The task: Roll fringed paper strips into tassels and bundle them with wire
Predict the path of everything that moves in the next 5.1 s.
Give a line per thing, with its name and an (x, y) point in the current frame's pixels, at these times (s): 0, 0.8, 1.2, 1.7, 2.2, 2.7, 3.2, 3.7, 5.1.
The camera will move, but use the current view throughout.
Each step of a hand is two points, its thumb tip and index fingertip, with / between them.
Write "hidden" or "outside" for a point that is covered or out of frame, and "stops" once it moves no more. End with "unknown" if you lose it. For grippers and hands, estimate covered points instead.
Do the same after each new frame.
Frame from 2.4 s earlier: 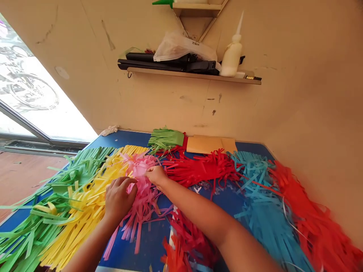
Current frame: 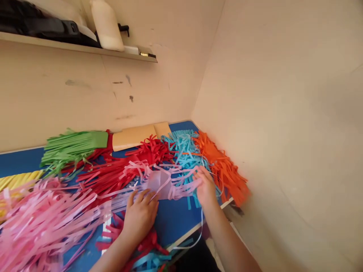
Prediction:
pink fringed paper strip: (158, 184) (144, 209) (148, 202) (144, 199) (145, 202) (145, 202) (149, 197) (145, 196) (143, 197)
left hand: (154, 203)/(158, 197) (147, 231)/(143, 217) (144, 216)/(144, 212) (138, 210)/(140, 209) (135, 203)/(134, 207) (133, 200)/(128, 196) (134, 204)/(137, 203) (133, 206)/(138, 205) (139, 200)/(141, 199)
right hand: (204, 171)/(206, 166) (163, 209)/(161, 202) (159, 203)/(158, 204) (156, 204)/(151, 202) (152, 194)/(157, 197) (152, 194)/(157, 196) (158, 183)/(162, 181) (159, 196)/(155, 194) (145, 198)/(147, 195)

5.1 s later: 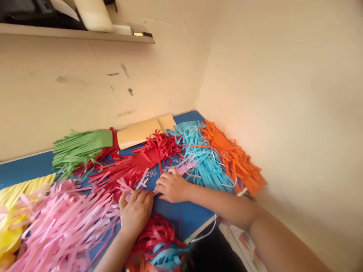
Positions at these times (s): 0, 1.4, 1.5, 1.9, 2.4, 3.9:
right hand: (158, 193)/(159, 189) (163, 188)/(165, 185) (162, 189)/(165, 186) (162, 189)/(165, 186) (160, 190)/(162, 187) (162, 194)/(165, 194)

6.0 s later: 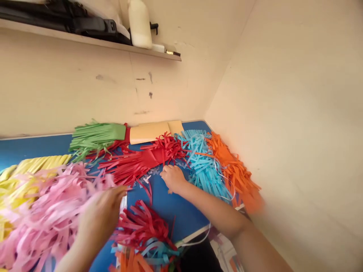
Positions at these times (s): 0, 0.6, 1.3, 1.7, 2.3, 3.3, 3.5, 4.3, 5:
pink fringed paper strip: hidden (157, 197) (159, 201) (159, 202) (156, 206) (158, 202) (157, 202) (143, 210) (141, 226)
thin white ribbon: (203, 240) (203, 240) (203, 240) (203, 240) (203, 240) (203, 240) (203, 240) (201, 238) (181, 191)
right hand: (162, 179)/(161, 181) (160, 196)/(163, 191) (161, 200)/(160, 200) (163, 200)/(162, 200) (159, 204)/(160, 202) (159, 200)/(157, 205) (164, 196)/(164, 197) (186, 180)/(185, 184) (141, 210)/(140, 204)

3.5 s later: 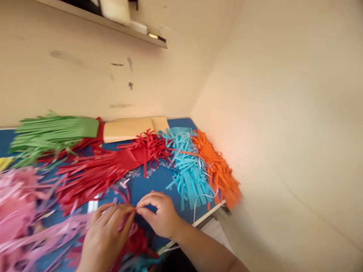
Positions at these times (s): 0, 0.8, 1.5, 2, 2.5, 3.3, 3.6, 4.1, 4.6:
pink fringed paper strip: (136, 209) (118, 221) (115, 240) (112, 243) (111, 253) outside outside outside outside
thin white ribbon: (194, 215) (185, 242) (164, 193) (162, 212) (159, 234) stops
left hand: (131, 216)/(133, 214) (117, 208)/(118, 201) (117, 220)/(115, 221) (152, 249)/(153, 255) (32, 266)/(67, 237) outside/(4, 239) outside/(32, 245) outside outside
right hand: (143, 203)/(143, 204) (170, 183)/(169, 187) (113, 223)/(113, 216) unknown

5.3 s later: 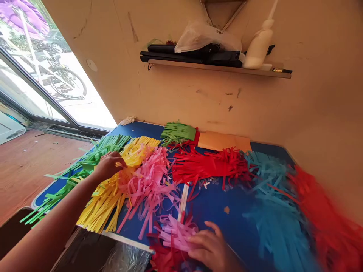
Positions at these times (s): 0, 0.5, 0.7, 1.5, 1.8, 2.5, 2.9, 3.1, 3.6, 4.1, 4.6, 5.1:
yellow fringed paper strip: (133, 156) (127, 158) (124, 156) (233, 205) (221, 201) (214, 204) (212, 203) (211, 201) (215, 202) (212, 199) stops
left hand: (123, 165)/(124, 166) (120, 151)/(113, 153) (112, 146)/(107, 148) (222, 221)/(224, 223) (220, 219)/(223, 220) (205, 211)/(207, 215) (206, 195)/(199, 201) (204, 193)/(199, 196) (205, 195)/(205, 197) (201, 200)/(202, 201) (202, 200)/(200, 200) (202, 193)/(196, 199)
right hand: outside/(191, 256) (198, 260)/(196, 243) (199, 260)/(197, 246) (281, 204)/(260, 197) (238, 227)/(237, 205) (226, 219)/(224, 219) (223, 202)/(223, 205) (223, 203)/(223, 204) (225, 200)/(222, 195) (227, 208)/(221, 203) (222, 201)/(223, 204) (222, 196)/(227, 204)

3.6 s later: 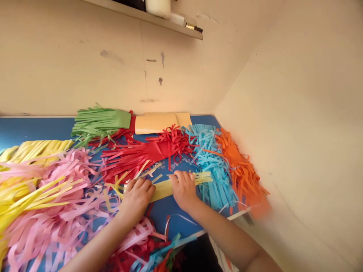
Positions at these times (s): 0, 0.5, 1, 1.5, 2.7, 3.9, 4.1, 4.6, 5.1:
left hand: (149, 190)/(152, 190) (144, 198)/(147, 197) (146, 197)/(145, 197) (146, 189)/(142, 197) (146, 195)/(145, 195) (155, 188)/(155, 190) (151, 192)/(154, 192) (150, 189)/(149, 190) (159, 188)/(162, 190)
right hand: (171, 183)/(169, 180) (174, 189)/(169, 187) (170, 185)/(171, 187) (170, 180)/(175, 185) (171, 186)/(174, 185) (161, 187)/(162, 184) (165, 186)/(165, 189) (170, 184)/(171, 183) (164, 183)/(166, 185)

